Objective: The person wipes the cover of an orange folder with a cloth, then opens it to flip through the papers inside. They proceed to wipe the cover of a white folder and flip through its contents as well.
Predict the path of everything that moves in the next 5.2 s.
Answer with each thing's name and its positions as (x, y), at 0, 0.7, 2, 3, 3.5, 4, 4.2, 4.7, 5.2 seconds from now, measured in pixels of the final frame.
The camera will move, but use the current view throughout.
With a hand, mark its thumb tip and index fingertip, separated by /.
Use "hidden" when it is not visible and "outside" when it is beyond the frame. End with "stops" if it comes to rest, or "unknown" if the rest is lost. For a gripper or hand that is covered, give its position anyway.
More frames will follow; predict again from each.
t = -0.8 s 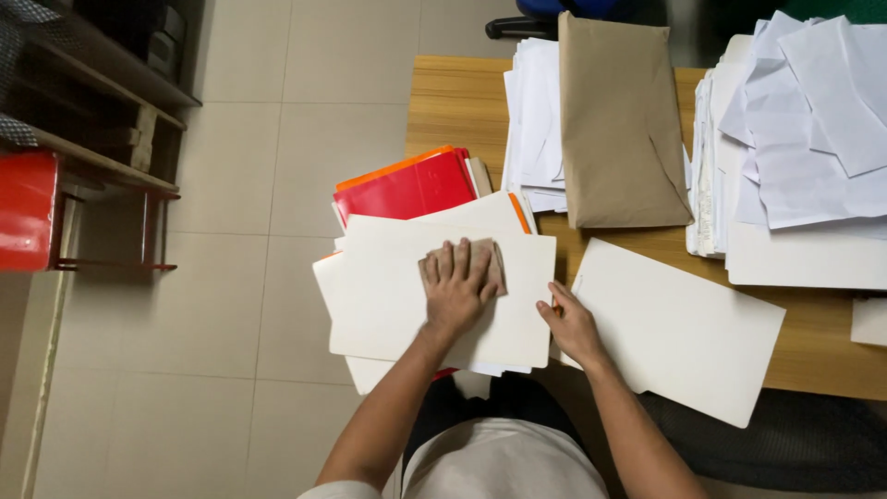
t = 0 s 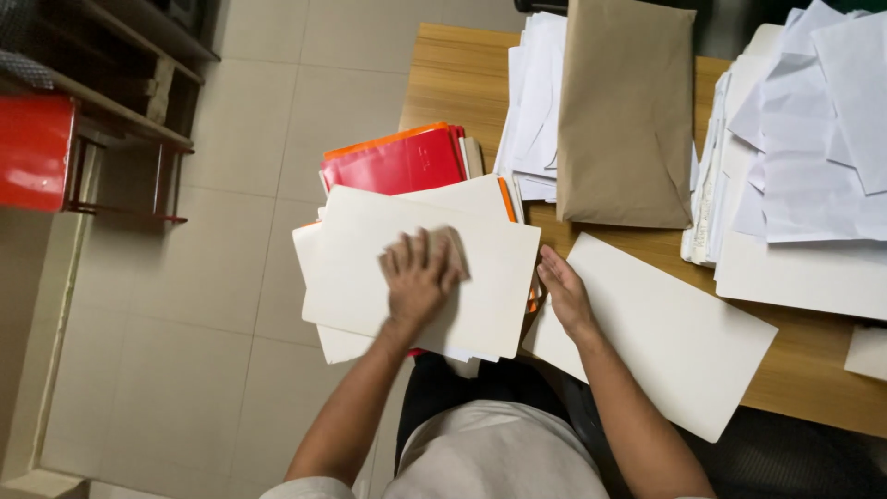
white folder with papers inside: (420, 274) (422, 264) (416, 267) (428, 266) (427, 271) (451, 275) (387, 184) (414, 270) (451, 270)
brown wiping cloth: (435, 256) (384, 279) (352, 209) (395, 286) (466, 305) (437, 328) (281, 296) (316, 280) (340, 270)
left hand: (462, 275)/(446, 236) (409, 287)/(381, 255) (375, 208)/(345, 182) (418, 301)/(391, 266) (470, 326)/(476, 296) (442, 331)/(433, 304) (315, 282)/(311, 259) (337, 283)/(340, 273) (357, 293)/(344, 250)
right hand: (542, 266)/(544, 248) (523, 249)/(525, 235) (533, 242)/(540, 226) (524, 255)/(533, 242) (515, 296)/(531, 250) (521, 292)/(556, 230) (489, 276)/(555, 233) (496, 309)/(505, 285) (523, 291)/(536, 270)

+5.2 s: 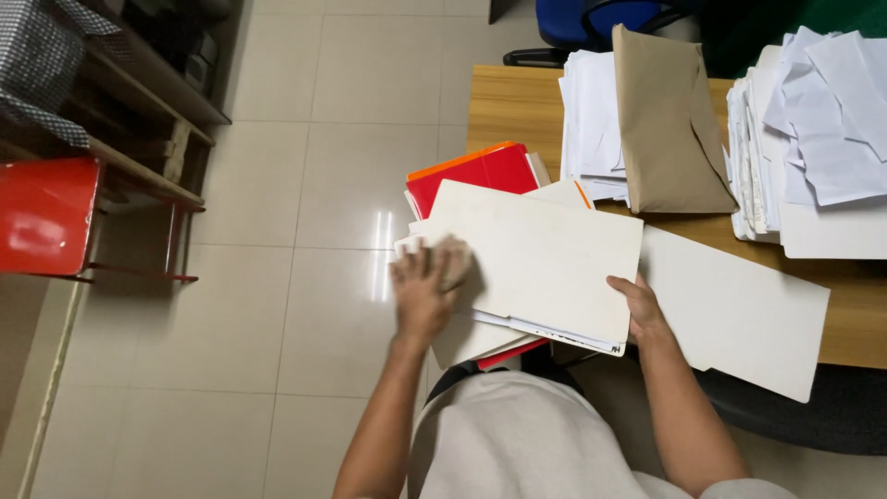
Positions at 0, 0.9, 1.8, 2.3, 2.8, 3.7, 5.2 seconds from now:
white folder with papers inside: (527, 266) (508, 270) (518, 264) (529, 244) (536, 242) (578, 206) (545, 214)
brown wiping cloth: (441, 262) (541, 285) (617, 212) (534, 228) (550, 271) (447, 166) (423, 278)
left hand: (458, 284)/(445, 242) (569, 303)/(557, 264) (646, 230)/(642, 192) (554, 243)/(540, 211) (570, 291)/(563, 256) (456, 169)/(423, 149) (436, 274)/(434, 258)
right hand: (609, 277)/(610, 260) (604, 263)/(582, 259) (603, 252)/(578, 242) (636, 223)/(591, 222) (634, 221)/(593, 220) (667, 223)/(652, 194) (644, 216)/(647, 189)

